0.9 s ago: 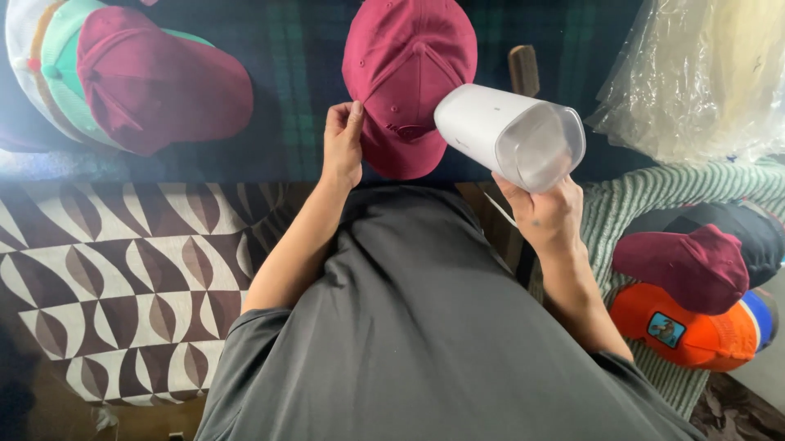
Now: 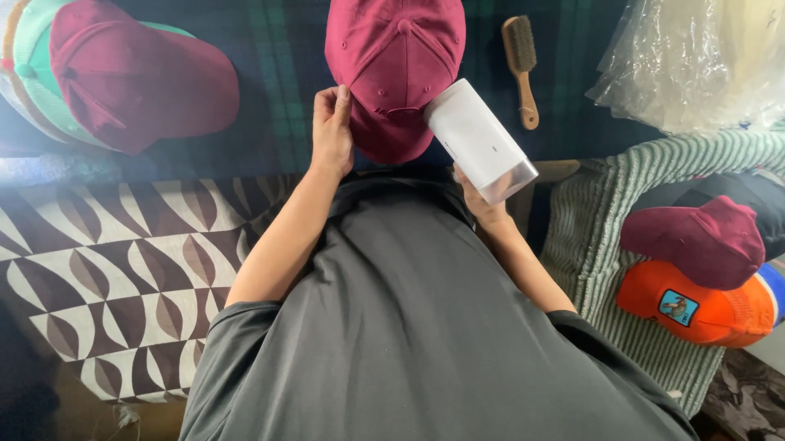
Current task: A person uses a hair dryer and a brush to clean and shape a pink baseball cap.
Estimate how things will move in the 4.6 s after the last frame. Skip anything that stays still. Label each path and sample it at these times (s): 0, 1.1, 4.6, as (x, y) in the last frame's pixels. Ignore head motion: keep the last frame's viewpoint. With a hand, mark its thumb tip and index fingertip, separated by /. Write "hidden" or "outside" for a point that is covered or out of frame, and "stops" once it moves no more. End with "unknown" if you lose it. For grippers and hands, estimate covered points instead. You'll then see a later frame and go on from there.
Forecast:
white handheld steamer: (481, 140) (482, 134) (376, 97)
left hand: (342, 88)/(344, 92) (346, 94)/(347, 101) (356, 137)/(335, 115)
right hand: (462, 167)/(480, 159) (483, 138)/(496, 128) unknown

